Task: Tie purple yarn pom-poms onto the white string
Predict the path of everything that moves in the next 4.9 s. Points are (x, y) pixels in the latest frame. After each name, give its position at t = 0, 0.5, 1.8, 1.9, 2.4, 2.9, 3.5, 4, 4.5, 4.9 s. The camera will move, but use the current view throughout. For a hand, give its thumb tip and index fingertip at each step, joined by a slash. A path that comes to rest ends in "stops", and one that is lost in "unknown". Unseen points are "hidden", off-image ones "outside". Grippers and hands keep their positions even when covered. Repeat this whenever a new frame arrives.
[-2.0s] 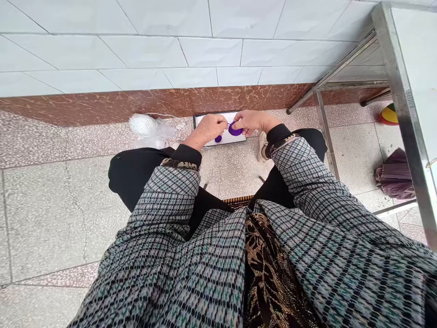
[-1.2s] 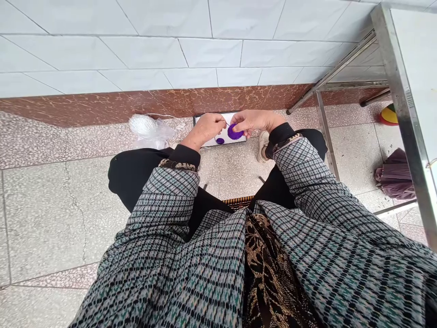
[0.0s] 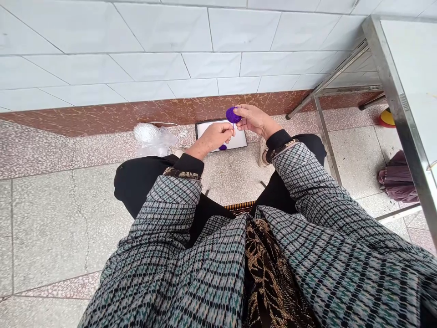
large purple yarn ball: (234, 115) (229, 113) (232, 114) (230, 106) (230, 101) (231, 104) (227, 114) (227, 120) (230, 93) (232, 121)
small purple yarn ball: (223, 147) (221, 145) (221, 138) stops
left hand: (231, 133)/(233, 138) (227, 121)/(225, 126) (220, 111)/(221, 116) (223, 113)/(224, 118) (223, 117)/(224, 121) (222, 110)/(224, 115) (222, 112)/(222, 119) (220, 110)/(218, 118) (228, 119)/(226, 124) (221, 114)/(221, 120)
right hand: (228, 111)/(234, 112) (228, 116)/(225, 109) (228, 120)/(228, 111) (227, 111)/(228, 103) (223, 97)/(225, 96) (227, 106)/(228, 100) (225, 113)/(225, 107) (224, 123)/(224, 118) (225, 90)/(229, 89) (229, 126)/(229, 118)

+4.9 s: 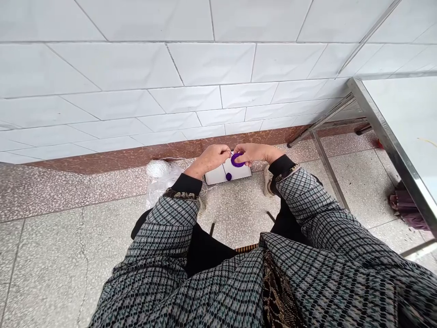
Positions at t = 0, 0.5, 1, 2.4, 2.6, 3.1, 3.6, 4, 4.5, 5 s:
large purple yarn ball: (238, 159) (239, 133) (238, 147) (234, 148) (235, 157) (236, 136) (236, 159) (234, 139) (237, 157) (236, 143)
small purple yarn ball: (228, 177) (230, 171) (232, 171) (242, 171) (241, 170) (243, 174) (238, 169) (228, 174) (222, 175) (242, 169)
left hand: (228, 154)/(228, 159) (233, 157)/(232, 162) (229, 153)/(229, 158) (232, 158)/(232, 163) (225, 151)/(225, 157) (236, 159)/(234, 165) (226, 152)/(225, 159) (234, 157)/(233, 163) (224, 151)/(226, 156) (233, 156)/(233, 161)
right hand: (235, 164)/(235, 157) (232, 125)/(239, 131) (232, 150)/(233, 146) (231, 148)/(232, 144) (234, 161)/(232, 153) (232, 136)/(236, 134) (234, 161)/(236, 159) (232, 138)/(234, 137) (235, 160)/(235, 152) (231, 141)/(233, 140)

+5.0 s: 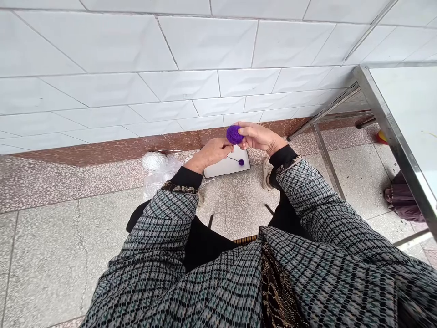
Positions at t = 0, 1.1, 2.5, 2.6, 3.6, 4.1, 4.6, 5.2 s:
large purple yarn ball: (235, 135) (234, 152) (236, 129) (233, 130) (231, 135) (234, 148) (235, 131) (235, 130)
left hand: (231, 148)/(231, 154) (222, 143)/(222, 149) (235, 151)/(234, 156) (235, 153)/(234, 157) (231, 150)/(232, 154) (225, 144)/(225, 149) (231, 149)/(230, 154) (232, 148)/(231, 155)
right hand: (230, 133)/(232, 131) (233, 155)/(230, 149) (230, 124)/(236, 126) (228, 125)/(234, 127) (229, 135)/(231, 132) (232, 153)/(233, 144) (230, 128)/(233, 128) (232, 127)/(235, 129)

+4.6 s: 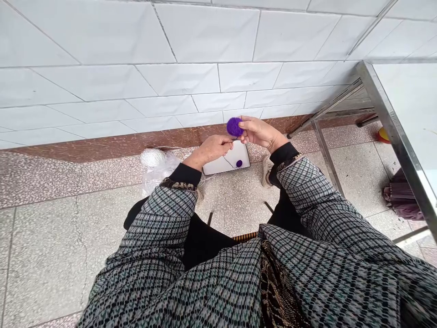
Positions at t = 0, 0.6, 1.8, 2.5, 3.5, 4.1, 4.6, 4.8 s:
large purple yarn ball: (235, 128) (235, 127) (227, 128) (229, 150) (236, 170) (230, 149) (238, 159) (236, 144)
small purple yarn ball: (239, 163) (241, 164) (240, 164) (243, 172) hidden (231, 171) (230, 170) (226, 171)
left hand: (231, 146)/(230, 151) (232, 145)/(230, 152) (228, 147)/(227, 153) (222, 163)/(222, 169) (227, 165)/(224, 172) (234, 165)/(234, 170) (227, 163)/(227, 169) (234, 166)/(232, 173)
right hand: (230, 124)/(233, 125) (231, 124)/(235, 125) (218, 120)/(229, 125) (224, 152)/(227, 147) (233, 174)/(232, 170) (227, 148)/(230, 146) (234, 164)/(237, 159) (232, 143)/(236, 143)

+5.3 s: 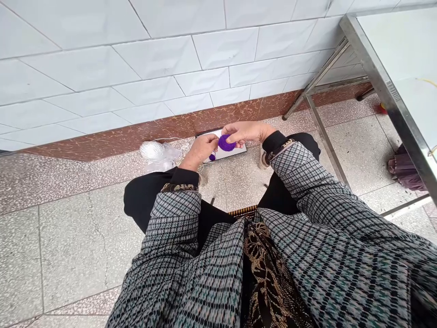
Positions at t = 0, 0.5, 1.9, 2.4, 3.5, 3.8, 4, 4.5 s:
large purple yarn ball: (227, 142) (225, 126) (230, 132) (227, 143) (226, 141) (230, 139) (226, 128) (228, 143)
left hand: (218, 142)/(217, 148) (228, 146)/(228, 150) (222, 144)/(224, 149) (218, 140)/(218, 147) (226, 145)/(227, 149) (220, 141)/(221, 145) (226, 143)/(227, 148) (222, 144)/(222, 148)
right hand: (223, 146)/(223, 140) (219, 125)/(224, 122) (222, 134)/(227, 129) (223, 146)/(222, 141) (222, 145)/(220, 139) (226, 144)/(227, 138) (223, 131)/(224, 126) (225, 146)/(223, 140)

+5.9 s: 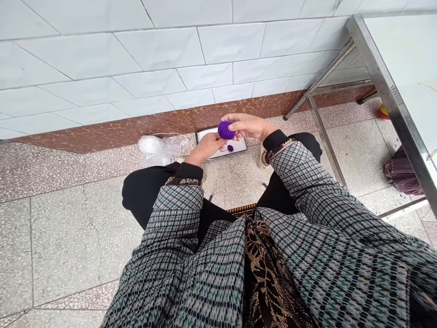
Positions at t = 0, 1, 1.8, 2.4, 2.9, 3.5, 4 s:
large purple yarn ball: (226, 130) (229, 136) (229, 139) (225, 125) (229, 141) (225, 133) (229, 126)
small purple yarn ball: (230, 148) (232, 149) hidden hidden (221, 146) (221, 152) (230, 151)
left hand: (226, 141)/(225, 145) (223, 139)/(222, 145) (221, 138)/(219, 144) (229, 145)/(229, 150) (217, 138)/(218, 143) (225, 140)/(223, 145) (225, 141)/(226, 146)
right hand: (220, 130)/(222, 124) (225, 140)/(224, 134) (225, 142)/(224, 136) (220, 123)/(225, 119) (227, 147)/(225, 139) (220, 132)/(222, 126) (224, 127)/(227, 122)

